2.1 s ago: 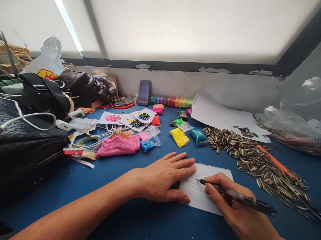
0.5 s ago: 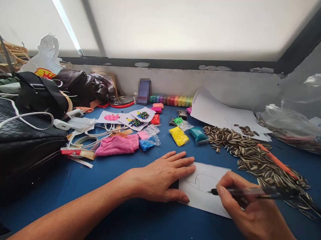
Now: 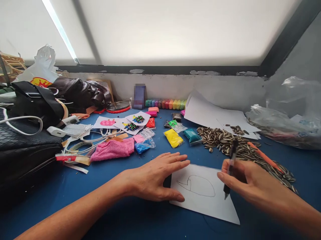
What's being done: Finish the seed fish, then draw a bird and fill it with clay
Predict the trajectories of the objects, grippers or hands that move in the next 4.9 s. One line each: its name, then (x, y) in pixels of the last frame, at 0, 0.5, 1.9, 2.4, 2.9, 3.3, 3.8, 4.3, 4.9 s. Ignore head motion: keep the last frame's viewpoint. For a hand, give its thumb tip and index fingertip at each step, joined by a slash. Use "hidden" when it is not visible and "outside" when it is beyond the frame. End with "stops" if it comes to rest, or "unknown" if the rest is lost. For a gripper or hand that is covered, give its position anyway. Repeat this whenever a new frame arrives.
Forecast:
black and clear pen: (230, 168) (219, 174) (213, 184) (216, 183) (218, 182) (219, 181) (219, 181) (220, 183) (221, 184)
right hand: (215, 173)/(229, 186) (210, 179)/(229, 192) (194, 184)/(193, 181) (197, 182)/(194, 182) (199, 181)/(198, 183) (198, 179)/(199, 185) (199, 177)/(200, 186) (199, 180)/(199, 190) (198, 181)/(200, 191)

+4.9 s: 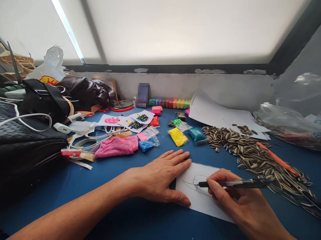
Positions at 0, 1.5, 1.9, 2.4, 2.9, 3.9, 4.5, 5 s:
black and clear pen: (231, 184) (238, 174) (233, 172) (231, 171) (231, 170) (244, 174) (228, 163) (225, 157)
right hand: (206, 180)/(208, 191) (227, 169)/(241, 181) (232, 173)/(242, 185) (230, 172)/(238, 186) (231, 169)/(240, 185) (231, 155)/(231, 176) (223, 149)/(219, 166) (221, 147)/(214, 160)

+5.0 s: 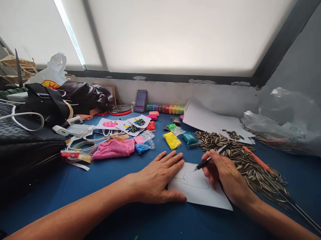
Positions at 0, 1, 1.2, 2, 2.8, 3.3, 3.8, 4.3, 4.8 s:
black and clear pen: (211, 157) (231, 168) (231, 177) (222, 181) (223, 181) (221, 181) (223, 182) (221, 183) (220, 183)
small white paper with bird sketch: (197, 184) (193, 178) stops
left hand: (189, 205)/(187, 163) (186, 201)/(191, 166) stops
right hand: (207, 148)/(202, 161) (213, 167)/(215, 181) (208, 175)/(201, 176) (198, 178)/(199, 189) (200, 179)/(200, 190) (200, 180)/(202, 192) (201, 179)/(201, 191) (199, 181)/(200, 190) (198, 181)/(198, 190)

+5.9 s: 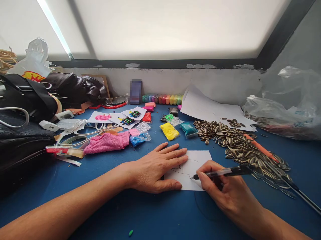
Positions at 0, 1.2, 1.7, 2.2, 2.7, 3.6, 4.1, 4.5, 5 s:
black and clear pen: (221, 173) (221, 171) (233, 171) (232, 171) (232, 170) (230, 172) stops
right hand: (198, 172)/(200, 184) (198, 170)/(200, 181) (208, 169)/(212, 184) (208, 169)/(212, 184) (208, 168)/(212, 183) (206, 170)/(206, 182) (205, 171)/(208, 184) (206, 171)/(210, 186) (205, 171)/(211, 185)

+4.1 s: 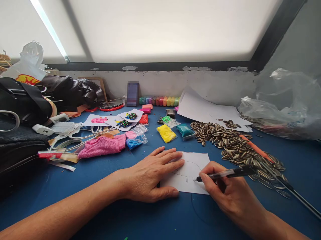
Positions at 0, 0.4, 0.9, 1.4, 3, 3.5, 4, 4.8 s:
black and clear pen: (225, 174) (224, 174) (224, 174) (225, 172) hidden (235, 182) (246, 192) hidden
left hand: (179, 200)/(188, 163) (179, 199)/(188, 163) (179, 200)/(188, 163) (179, 200)/(188, 163) (180, 190)/(185, 160) unknown

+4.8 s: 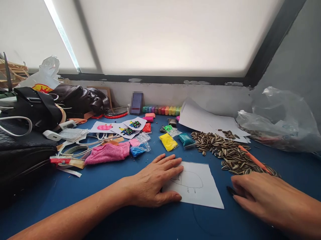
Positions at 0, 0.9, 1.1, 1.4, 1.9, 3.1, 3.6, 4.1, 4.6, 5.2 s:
bag of yellow clay: (168, 142) (168, 142) (168, 142) (168, 142) (171, 142) (169, 146) (190, 159) (190, 163) (195, 169) (195, 172)
left hand: (181, 202)/(186, 169) (182, 205)/(186, 166) (182, 200)/(185, 165) (170, 168)/(175, 154) (168, 155)/(170, 142) (171, 152)/(172, 138) (194, 158)/(193, 146) (196, 163)/(187, 156) (199, 164)/(195, 159) (200, 179)/(198, 161)

